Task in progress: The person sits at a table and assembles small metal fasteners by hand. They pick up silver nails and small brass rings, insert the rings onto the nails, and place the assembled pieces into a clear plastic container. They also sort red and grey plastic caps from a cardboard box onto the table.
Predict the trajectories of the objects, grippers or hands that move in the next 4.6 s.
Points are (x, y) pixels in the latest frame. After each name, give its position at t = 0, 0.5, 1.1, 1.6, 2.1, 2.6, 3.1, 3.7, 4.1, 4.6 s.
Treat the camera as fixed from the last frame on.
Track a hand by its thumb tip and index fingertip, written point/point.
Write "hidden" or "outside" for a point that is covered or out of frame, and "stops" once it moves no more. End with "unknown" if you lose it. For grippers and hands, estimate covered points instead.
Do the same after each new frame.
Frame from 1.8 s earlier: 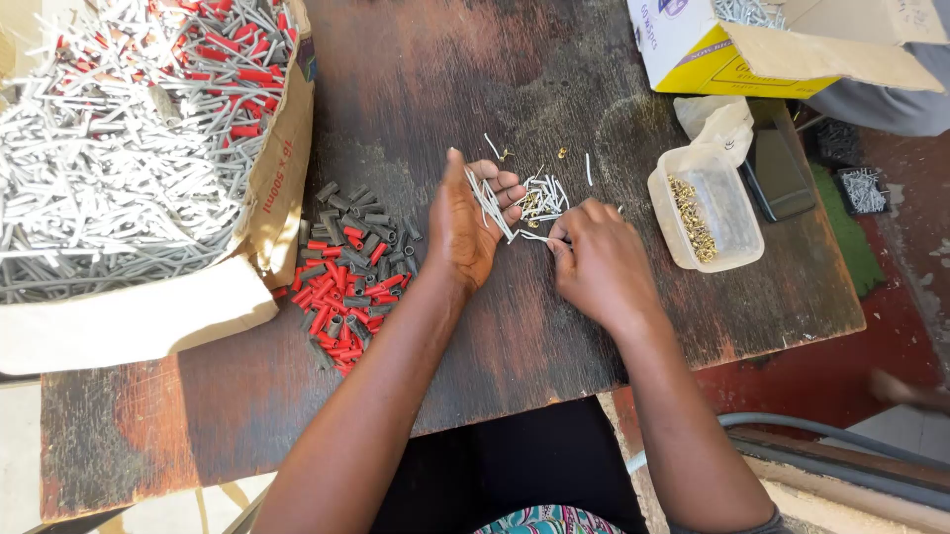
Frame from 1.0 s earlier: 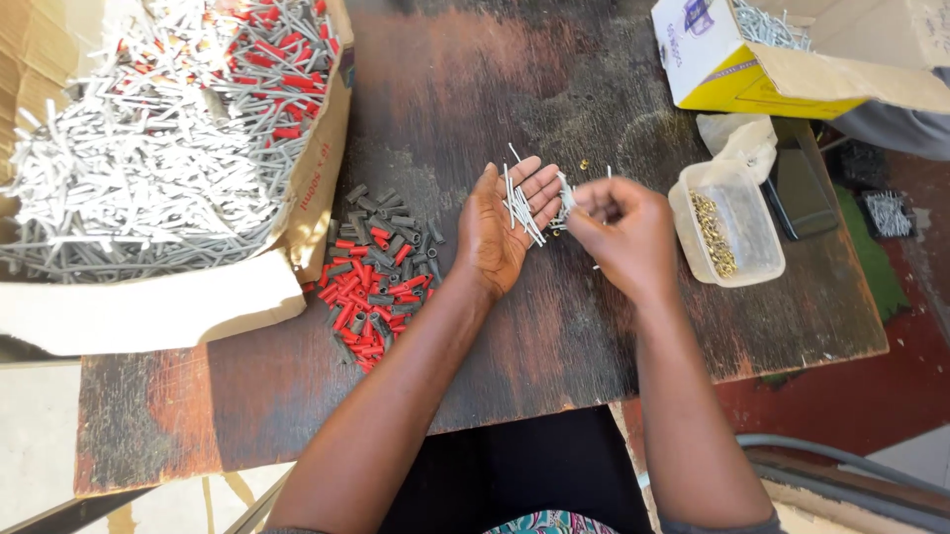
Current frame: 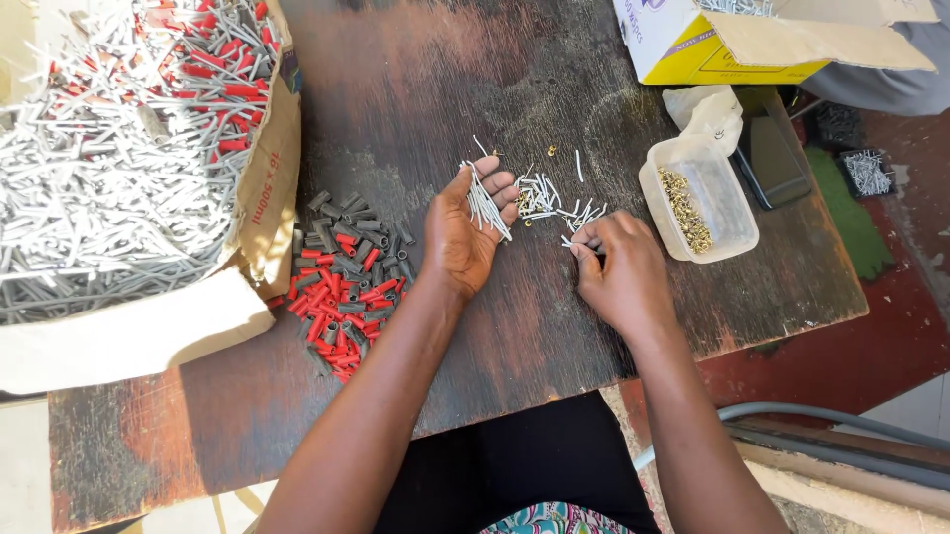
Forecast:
bunch of thin grey-white sticks: (485, 203) (491, 203) (473, 207) (475, 209) (494, 207) (497, 207) (501, 209) (506, 214) stops
left hand: (467, 170)/(495, 162) (459, 164)/(509, 155) (454, 171)/(476, 167) (460, 174)/(481, 167) (478, 171)/(513, 158) (482, 172)/(516, 157) (488, 169)/(527, 158) (503, 177)/(536, 166) (505, 181)/(540, 171) (508, 175)/(544, 167)
right hand: (578, 250)/(581, 247) (557, 209)/(556, 209) (565, 220)/(560, 186) (557, 197)/(555, 189) (535, 194)/(539, 181) (512, 210)/(510, 194) (515, 199)/(511, 183) (543, 197)/(540, 196) (530, 216)/(523, 199) (571, 194)/(560, 187)

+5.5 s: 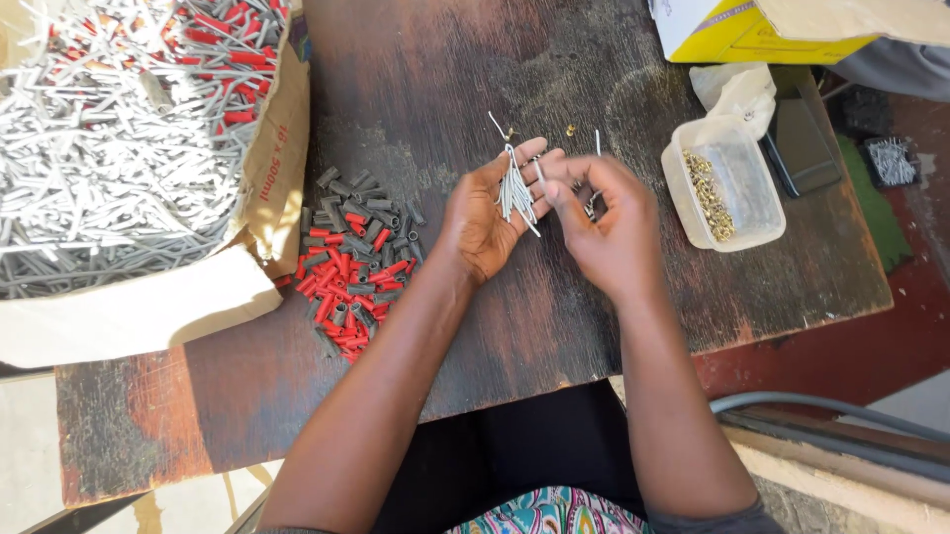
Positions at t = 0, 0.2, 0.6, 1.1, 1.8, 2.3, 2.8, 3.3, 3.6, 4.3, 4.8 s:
bunch of thin grey-white sticks: (517, 191) (499, 188) (494, 186) (525, 197) (514, 196) (530, 201) (512, 193) (503, 189) (507, 190) (521, 192) (486, 180)
left hand: (510, 154)/(541, 141) (490, 152)/(518, 143) (486, 147)/(515, 134) (524, 163)/(556, 153) (513, 156)/(543, 146) (530, 165)/(559, 158) (503, 154)/(536, 145) (495, 151)/(521, 143) (500, 148)/(531, 138) (507, 149)/(549, 144) (468, 143)/(501, 133)
right hand: (552, 182)/(548, 177) (606, 186)/(595, 174) (613, 240)/(617, 236) (626, 214)/(606, 170) (606, 205)/(612, 204) (586, 179)/(589, 170) (660, 206)/(648, 194) (631, 218)/(636, 219) (596, 216)/(600, 200) (591, 184)/(583, 180) (600, 164)/(617, 142)

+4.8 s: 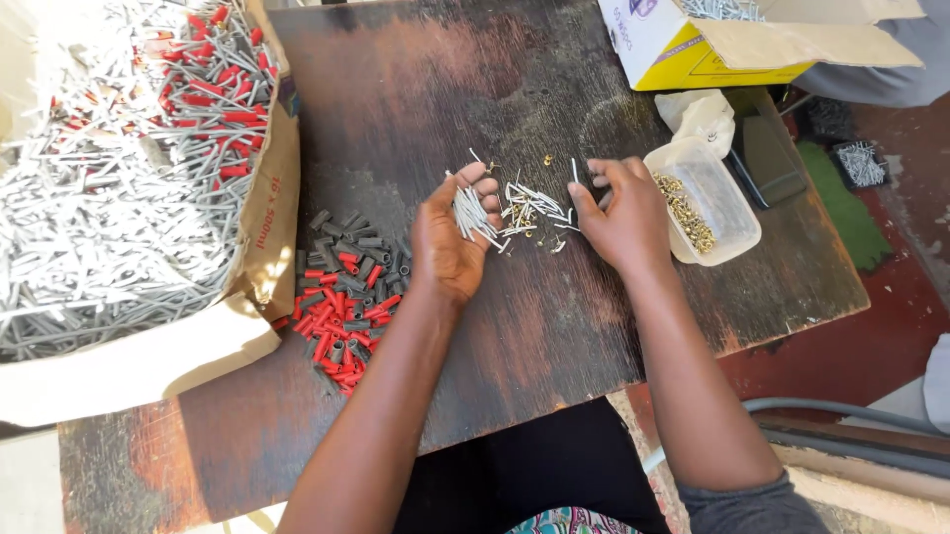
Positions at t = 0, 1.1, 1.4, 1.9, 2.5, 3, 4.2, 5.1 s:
bunch of thin grey-white sticks: (471, 212) (448, 209) (451, 211) (461, 211) (465, 210) (454, 206) (461, 209) (454, 212)
left hand: (451, 180)/(482, 168) (433, 176)/(451, 169) (421, 181)/(440, 169) (439, 185)/(460, 168) (443, 179)/(469, 157) (423, 175)/(456, 154) (424, 176)/(465, 156) (422, 177)/(456, 165)
right hand: (576, 191)/(590, 170) (485, 163)/(482, 167) (479, 171)/(477, 179) (537, 124)/(519, 124) (522, 194)/(522, 190) (531, 184)/(516, 180) (484, 155)/(468, 143) (503, 200)/(503, 199)

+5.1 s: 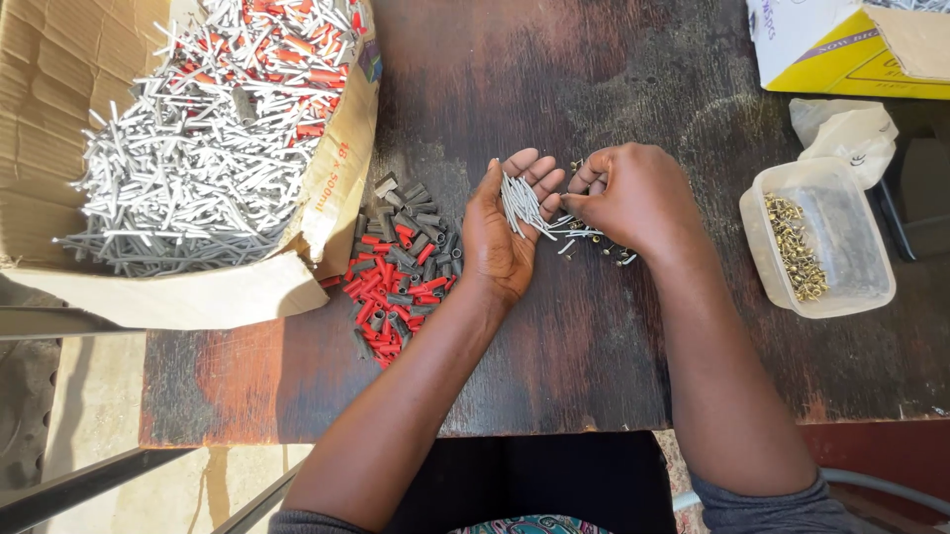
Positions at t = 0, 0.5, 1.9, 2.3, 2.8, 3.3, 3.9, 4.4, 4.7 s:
bunch of thin grey-white sticks: (521, 203) (522, 202) (541, 211) (535, 211) (515, 203) (504, 199) (529, 206) (509, 199) (522, 202)
left hand: (495, 162)/(533, 154) (496, 163)/(533, 156) (535, 170)/(557, 162) (529, 173)/(551, 168) (502, 167)/(523, 161) (486, 165)/(506, 159) (514, 164)/(551, 154) (487, 162)/(522, 153) (502, 161)/(539, 152)
right hand: (575, 202)/(576, 200) (590, 173)/(584, 172) (538, 169)/(539, 164) (582, 183)/(583, 179) (594, 199)/(589, 191) (568, 211)/(572, 207) (559, 160)/(553, 146) (581, 196)/(583, 192) (560, 181)/(559, 173)

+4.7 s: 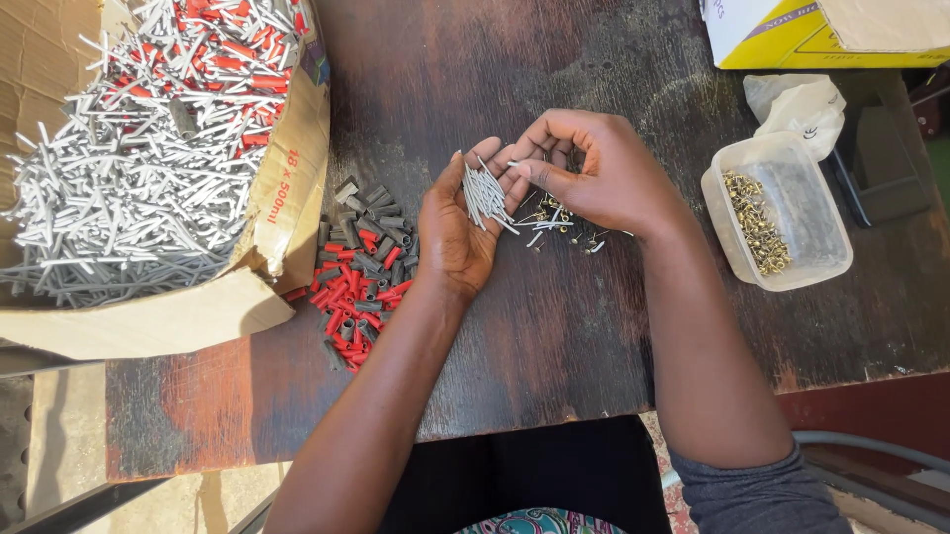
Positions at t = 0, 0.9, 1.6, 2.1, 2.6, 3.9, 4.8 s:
left hand: (459, 154)/(496, 143) (441, 157)/(471, 150) (441, 155)/(472, 147) (438, 157)/(469, 147) (440, 157)/(472, 149) (440, 157)/(472, 148) (446, 152)/(482, 138)
right hand: (515, 172)/(513, 163) (543, 228)/(550, 225) (545, 199)/(550, 204) (541, 226)/(538, 213) (535, 235)/(543, 237) (537, 236)/(545, 238) (552, 233)/(553, 236)

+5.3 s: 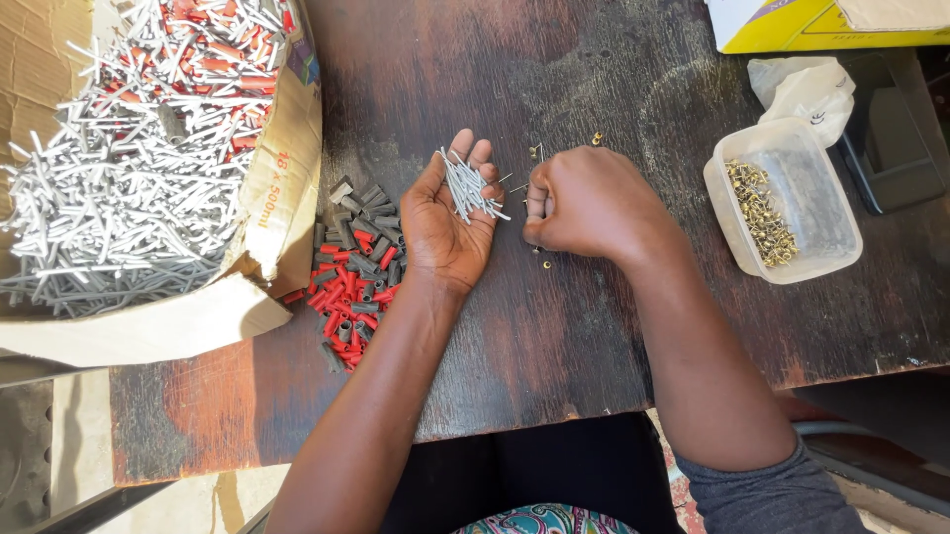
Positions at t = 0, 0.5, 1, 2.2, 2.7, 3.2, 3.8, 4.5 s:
right hand: (539, 221)/(541, 228) (581, 192)/(585, 176) (568, 193)/(567, 191) (570, 190)/(560, 179) (553, 184)/(555, 188) (554, 189)/(551, 185) (544, 185)/(548, 192) (528, 170)/(528, 169)

